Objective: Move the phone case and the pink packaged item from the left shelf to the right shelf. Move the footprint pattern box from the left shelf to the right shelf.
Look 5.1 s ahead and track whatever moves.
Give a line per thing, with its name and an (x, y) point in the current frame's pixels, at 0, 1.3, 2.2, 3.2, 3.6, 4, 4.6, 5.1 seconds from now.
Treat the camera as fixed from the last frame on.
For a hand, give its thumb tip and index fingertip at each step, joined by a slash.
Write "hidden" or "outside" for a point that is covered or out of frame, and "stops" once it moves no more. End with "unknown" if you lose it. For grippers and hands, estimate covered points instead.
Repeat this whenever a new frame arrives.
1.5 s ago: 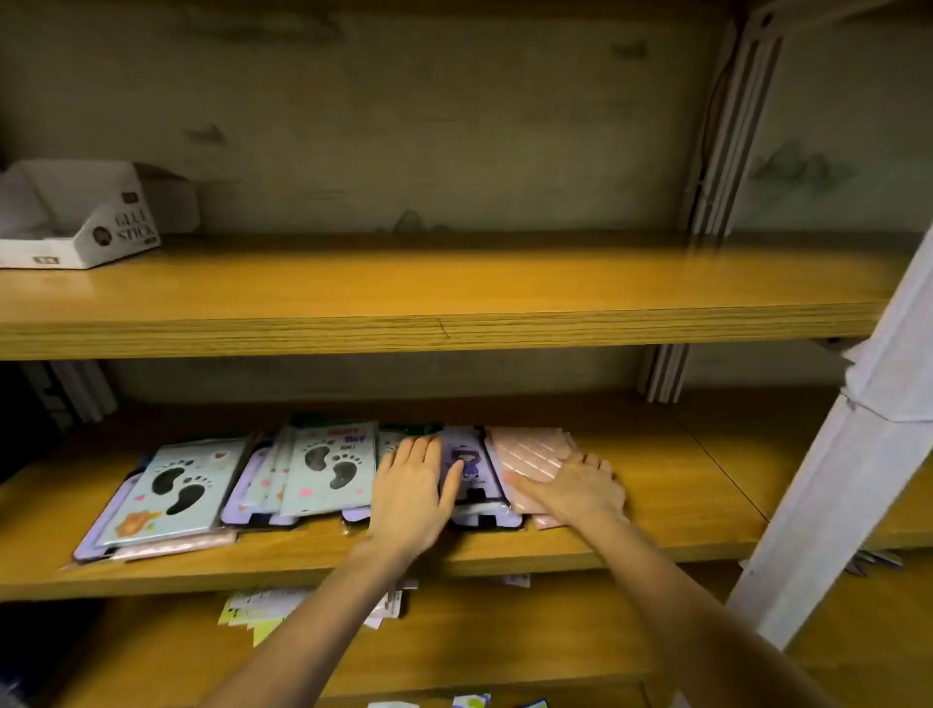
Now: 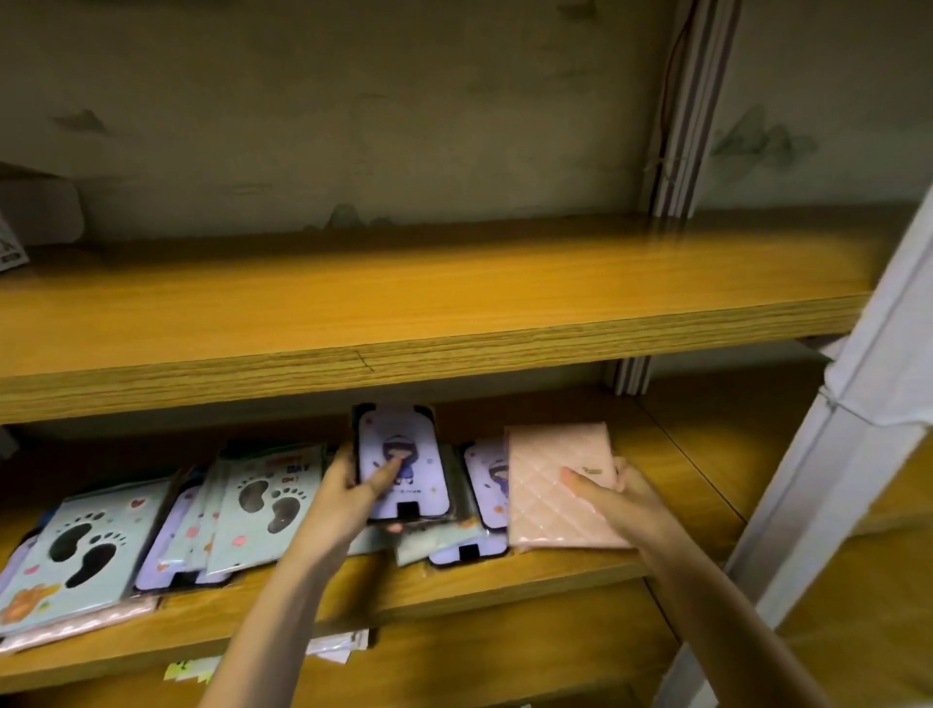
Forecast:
purple cartoon phone case: (401, 461) outside outside stops
pink quilted packaged item: (563, 485) outside outside outside stops
left hand: (401, 455)/(391, 434) outside outside outside outside outside outside (553, 641)/(493, 583)
right hand: (560, 471)/(573, 469) outside outside outside outside outside outside (580, 555)/(541, 526)

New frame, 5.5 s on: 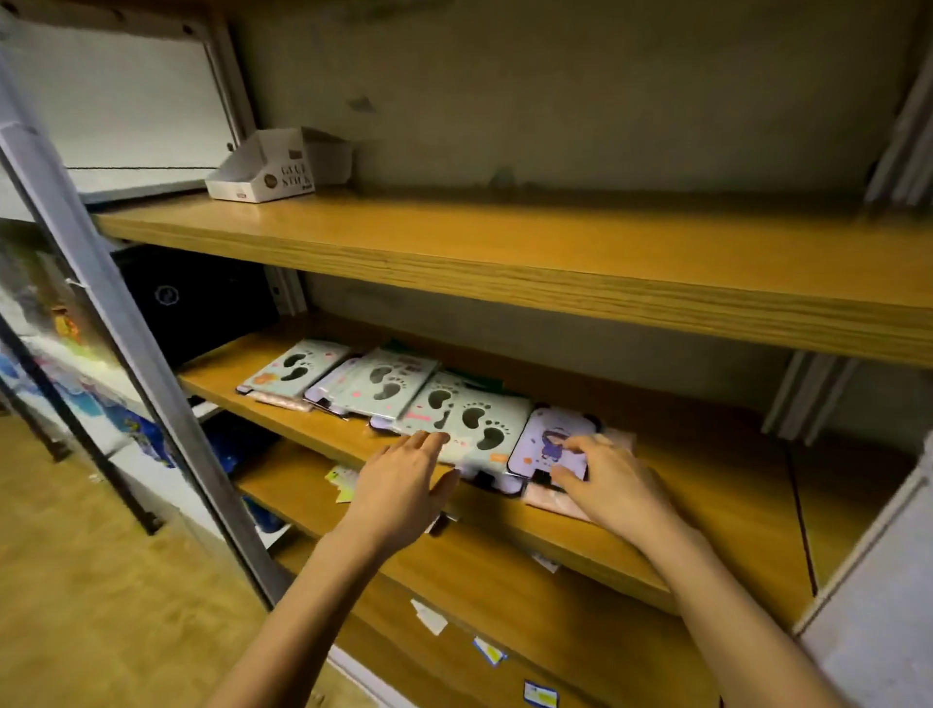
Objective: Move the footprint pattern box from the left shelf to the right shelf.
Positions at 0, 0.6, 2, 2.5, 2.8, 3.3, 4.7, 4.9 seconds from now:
purple cartoon phone case: (554, 445) (554, 445) (582, 486) (592, 507) (620, 541) outside outside outside
footprint package with orange label: (484, 429) (484, 429) (515, 426) (522, 429) (520, 433) (668, 617) outside outside
left hand: (467, 459)/(457, 417) (456, 405)/(445, 389) (523, 450)/(485, 385) (525, 453)/(498, 391) (500, 424)/(497, 404) (643, 632)/(642, 565) outside outside
right hand: (549, 458)/(561, 433) (503, 439)/(603, 422) (555, 474)/(617, 470) (567, 490)/(634, 490) (589, 528)/(650, 532) outside outside outside

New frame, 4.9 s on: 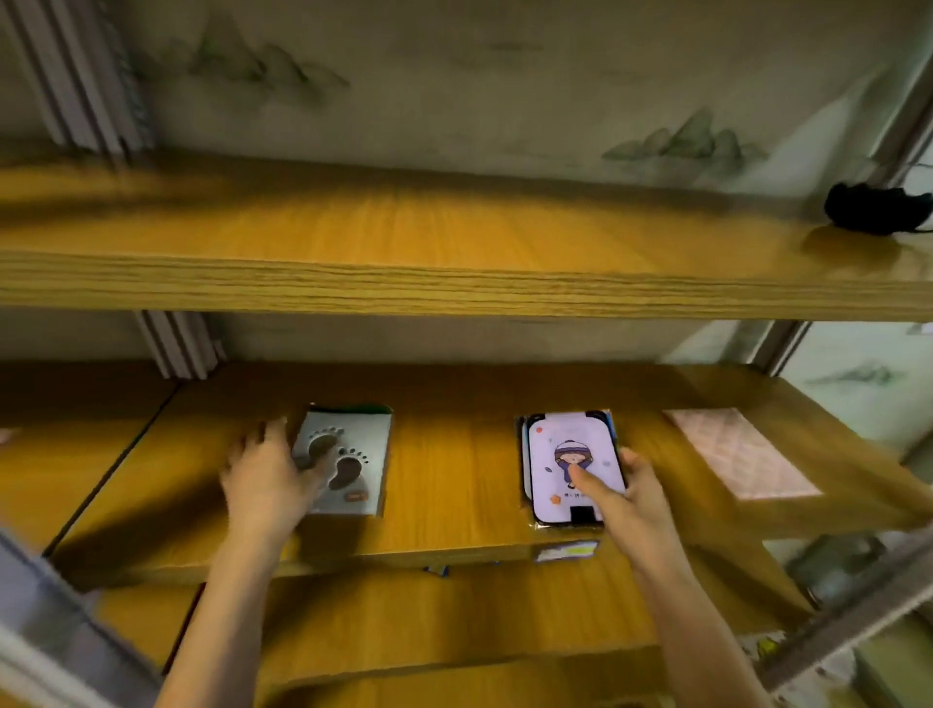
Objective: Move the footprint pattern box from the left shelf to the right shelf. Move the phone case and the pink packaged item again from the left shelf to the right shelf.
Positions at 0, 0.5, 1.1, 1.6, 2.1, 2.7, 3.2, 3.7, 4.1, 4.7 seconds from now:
left hand: (333, 454)/(285, 420) (442, 466)/(406, 427) (166, 693)/(87, 673) outside outside outside outside outside outside outside
right hand: (571, 468)/(598, 445) (581, 458)/(603, 418) (286, 582)/(249, 539) outside outside outside outside outside outside outside

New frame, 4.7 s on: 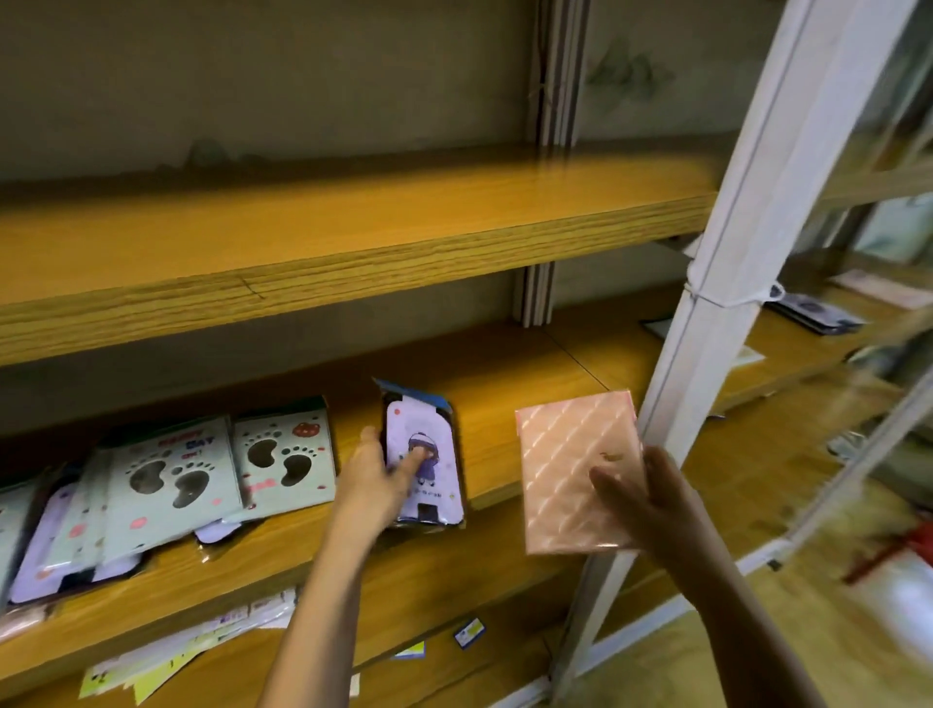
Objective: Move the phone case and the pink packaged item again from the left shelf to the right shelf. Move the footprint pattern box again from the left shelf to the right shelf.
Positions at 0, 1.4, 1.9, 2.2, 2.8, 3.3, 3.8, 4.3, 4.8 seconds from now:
purple phone case with blue header: (423, 457) (861, 382) (816, 315) (790, 312) (814, 306) stops
pink quilted packaged item: (580, 473) outside outside outside (870, 294) stops
left hand: (426, 443)/(403, 435) (906, 361)/(894, 355) (845, 295)/(829, 295) (820, 292)/(794, 294) (850, 293)/(826, 284) (877, 309)/(855, 302) (895, 392)/(883, 389) (864, 538)/(836, 539) (606, 645)/(552, 650)
right hand: (587, 472)/(605, 459) outside outside outside (907, 275)/(901, 277) (908, 269)/(880, 256) (896, 328)/(857, 312) (855, 460)/(805, 438) (599, 516)/(552, 496)

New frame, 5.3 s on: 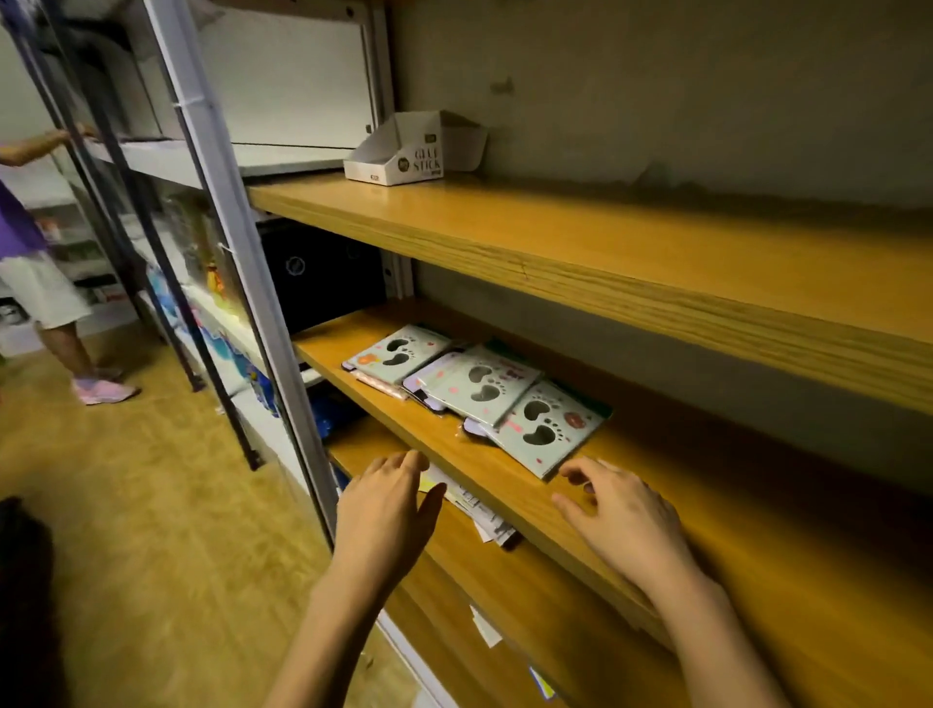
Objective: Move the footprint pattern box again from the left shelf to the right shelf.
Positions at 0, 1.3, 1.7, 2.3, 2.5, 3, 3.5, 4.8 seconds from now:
Happy Day footprint package: (484, 382) (442, 352) (416, 351) (524, 422) (594, 497) outside hidden outside
footprint package with red bear: (547, 423) (527, 411) (531, 417) (627, 519) (721, 679) hidden hidden outside
left hand: (451, 470)/(433, 447) (440, 349)/(439, 331) (410, 347)/(411, 328) (509, 408)/(520, 386) (571, 480)/(591, 449) outside unknown
right hand: (550, 486)/(551, 458) (490, 389)/(583, 417) (492, 405)/(591, 431) (634, 518)/(693, 533) (735, 691)/outside unknown

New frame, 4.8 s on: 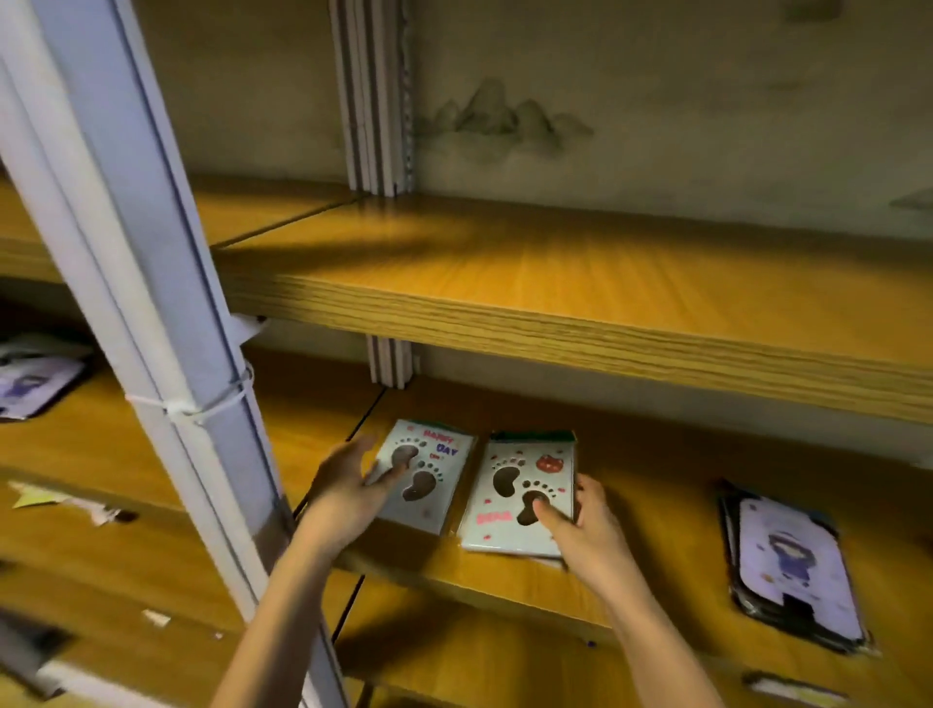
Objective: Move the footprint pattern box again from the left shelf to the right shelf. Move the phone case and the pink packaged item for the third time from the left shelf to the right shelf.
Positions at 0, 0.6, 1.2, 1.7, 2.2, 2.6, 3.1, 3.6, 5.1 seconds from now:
purple cartoon phone case: (32, 385) (32, 385) (32, 385) (32, 385) (32, 385) (32, 385) (81, 392) (69, 407) outside
footprint package with orange bear: outside outside outside outside outside outside outside (15, 362) outside
left hand: (415, 453)/(384, 427) (268, 597)/(259, 560) outside outside outside outside outside outside outside/(36, 669)
right hand: (533, 505)/(563, 471) (371, 565)/(357, 521) outside outside outside/(34, 381) outside/(66, 344) (58, 366)/(108, 365) (48, 386)/(98, 369) outside

